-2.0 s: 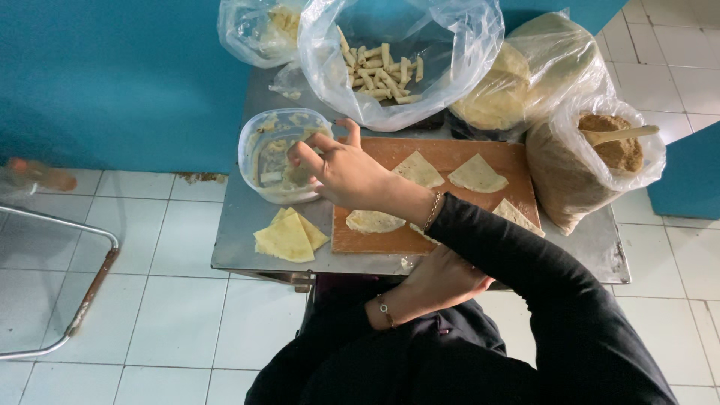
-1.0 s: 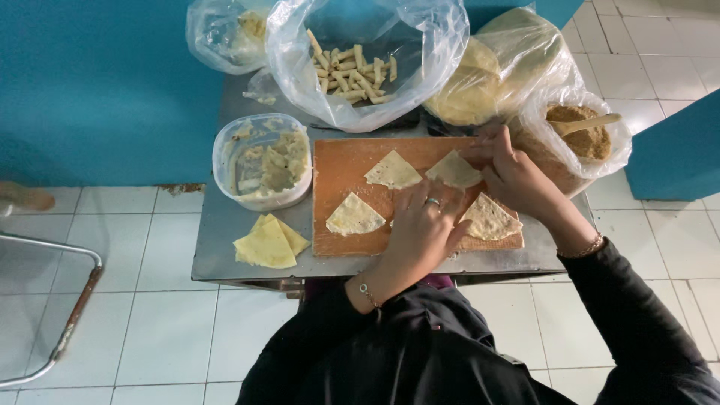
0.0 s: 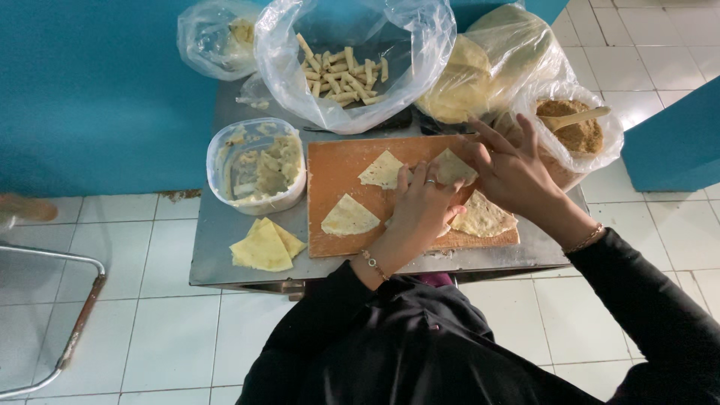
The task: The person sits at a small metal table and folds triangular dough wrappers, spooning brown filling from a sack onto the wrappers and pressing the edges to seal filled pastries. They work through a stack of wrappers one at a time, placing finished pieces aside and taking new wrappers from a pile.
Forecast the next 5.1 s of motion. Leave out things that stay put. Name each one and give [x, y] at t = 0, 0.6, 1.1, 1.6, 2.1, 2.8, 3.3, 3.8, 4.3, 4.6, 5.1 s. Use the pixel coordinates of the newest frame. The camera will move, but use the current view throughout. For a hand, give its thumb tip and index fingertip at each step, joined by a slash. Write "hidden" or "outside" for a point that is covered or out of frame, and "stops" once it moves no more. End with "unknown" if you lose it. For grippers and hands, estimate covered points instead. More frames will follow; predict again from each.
left hand: [464, 211]/[462, 180] [461, 211]/[452, 179] [463, 210]/[454, 186] [463, 210]/[459, 183] [422, 211]/[412, 184] [409, 201]/[400, 172] [411, 199]/[399, 165] [412, 200]/[400, 170] [413, 204]/[398, 172] [405, 199]/[388, 171] [204, 221]/[223, 223]
right hand: [477, 157]/[456, 144] [472, 178]/[446, 157] [463, 187]/[440, 165] [473, 170]/[459, 146] [421, 168]/[398, 142] [428, 161]/[412, 140] [417, 170]/[387, 156] [427, 159]/[397, 136] [415, 164]/[400, 147] [413, 168]/[404, 148] [356, 200]/[333, 172]

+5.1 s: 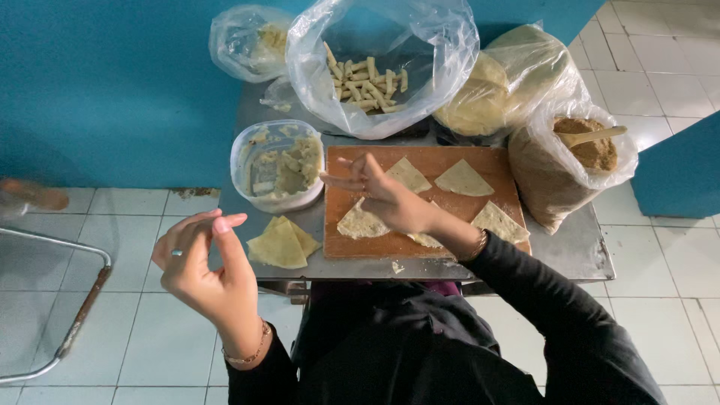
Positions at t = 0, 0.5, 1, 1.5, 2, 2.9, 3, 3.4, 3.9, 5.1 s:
pale plastic spoon: [591, 136] [591, 136] [591, 136] [591, 136] [591, 136] [591, 136] [591, 136] [591, 136] [586, 135] [442, 189]
left hand: [222, 216]/[240, 219] [228, 214]/[242, 216] [242, 205]/[249, 206] [286, 220]/[209, 164] [277, 208]/[201, 160] [280, 202]/[210, 159] [282, 201]/[211, 160] [272, 216]/[191, 165] [297, 211]/[295, 208] [334, 226]/[339, 217]
right hand: [368, 206]/[348, 176] [328, 231]/[326, 220] [357, 200]/[351, 192] [342, 227]/[345, 200] [326, 244]/[326, 217] [307, 250]/[297, 240] [320, 254]/[302, 240] [575, 195]/[586, 196] [600, 142]/[595, 150] [470, 170]/[466, 171]

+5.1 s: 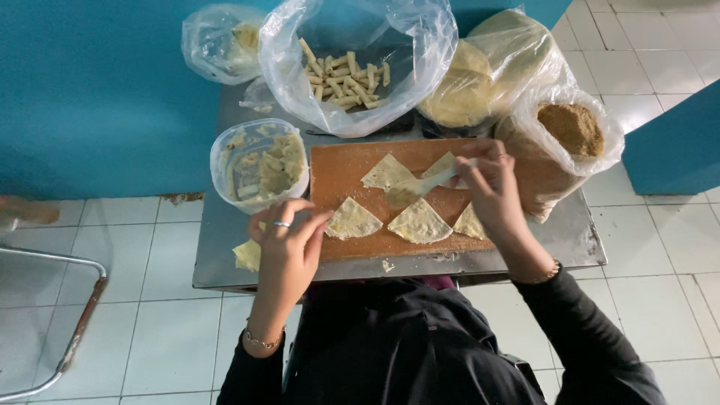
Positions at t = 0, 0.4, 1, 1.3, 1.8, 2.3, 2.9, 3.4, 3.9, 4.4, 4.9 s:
pale plastic spoon: [430, 183] [379, 199] [377, 200] [376, 200] [376, 199] [389, 193] [449, 215] [451, 216] [447, 213] [464, 211] [508, 218]
left hand: [325, 226]/[329, 217] [337, 239]/[348, 220] [333, 238]/[348, 218] [332, 239]/[348, 219] [328, 238]/[345, 218] [330, 238]/[346, 217] [395, 247]/[416, 225] [398, 247]/[415, 225] [401, 249]/[413, 231] [405, 245]/[411, 233] [451, 243]/[473, 224]
right hand: [459, 161]/[455, 162] [398, 190]/[397, 199] [394, 194]/[395, 201] [394, 194]/[395, 201] [394, 191]/[393, 199] [412, 184]/[413, 191] [477, 211]/[470, 216] [476, 214]/[470, 216] [471, 210]/[466, 213] [486, 207]/[480, 211] [536, 219]/[522, 218]

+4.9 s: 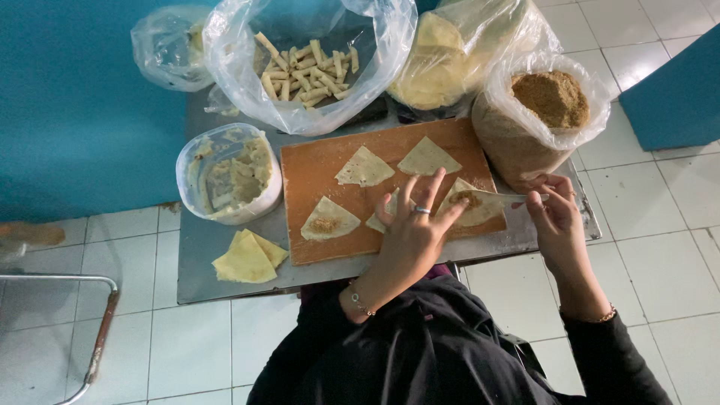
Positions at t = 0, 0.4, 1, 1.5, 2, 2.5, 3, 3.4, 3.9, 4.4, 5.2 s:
pale plastic spoon: [498, 197] [499, 195] [505, 194] [422, 159] [399, 149] [395, 148] [394, 148] [393, 149] [396, 147] [411, 145] [459, 148]
left hand: [444, 227]/[465, 206] [445, 220]/[473, 204] [444, 227]/[463, 217] [351, 196]/[370, 175] [346, 190]/[371, 160] [347, 186]/[372, 157] [348, 185]/[368, 164] [348, 189]/[368, 169] [346, 191]/[366, 164] [353, 192]/[374, 167] [414, 166]/[449, 147]
right hand: [530, 193]/[517, 193] [536, 194]/[522, 196] [540, 191]/[527, 200] [454, 145]/[448, 157] [423, 139]/[422, 150] [418, 138]/[416, 135] [417, 138]/[415, 136] [416, 141]/[413, 136] [419, 139]/[416, 135] [437, 135]/[431, 140] [489, 149]/[480, 150]

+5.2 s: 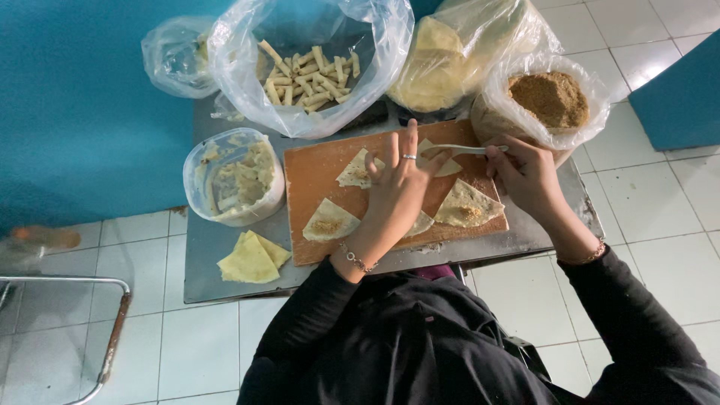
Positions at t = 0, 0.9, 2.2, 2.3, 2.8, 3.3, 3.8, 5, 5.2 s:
pale plastic spoon: [461, 150] [458, 151] [572, 101] [585, 99] [555, 102] stops
triangular dough wrapper: [419, 223] [419, 223] [419, 223] [419, 223] [419, 223] [419, 223] [405, 213] stops
left hand: [417, 168]/[452, 149] [408, 180]/[433, 159] [418, 159]/[429, 155] [419, 151]/[428, 148] [376, 222]/[362, 218] [385, 227]/[376, 225] [407, 226]/[402, 222] [403, 236]/[398, 233] [403, 229]/[399, 227]
right hand: [492, 150]/[483, 152] [488, 153]/[480, 153] [619, 119]/[598, 127] [632, 114]/[615, 126] [490, 169]/[520, 145] [432, 226]/[440, 216] [432, 223]/[438, 192] [415, 247]/[412, 197] [419, 243]/[413, 200]

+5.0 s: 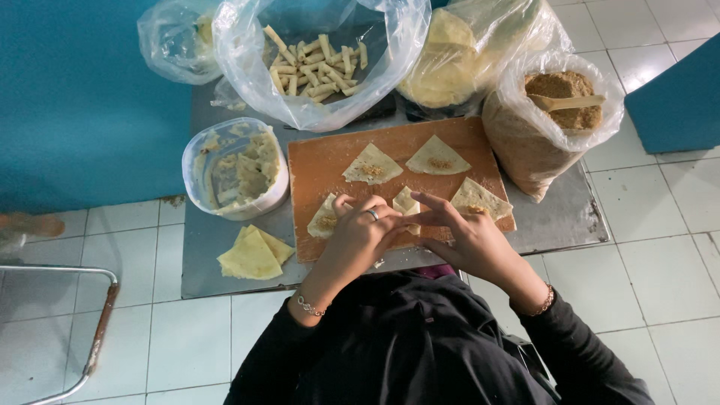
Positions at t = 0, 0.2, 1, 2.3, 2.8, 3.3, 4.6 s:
left hand: [404, 233]/[399, 230] [405, 226]/[400, 224] [399, 223]/[405, 212] [411, 226]/[401, 221] [407, 222]/[400, 217] [406, 216]/[401, 218] [403, 213]/[394, 207]
right hand: [416, 245]/[416, 194] [420, 240]/[417, 197] [417, 221]/[413, 213] [446, 235]/[435, 213] [414, 228]/[419, 216] [417, 223]/[422, 217] [409, 213]/[408, 208]

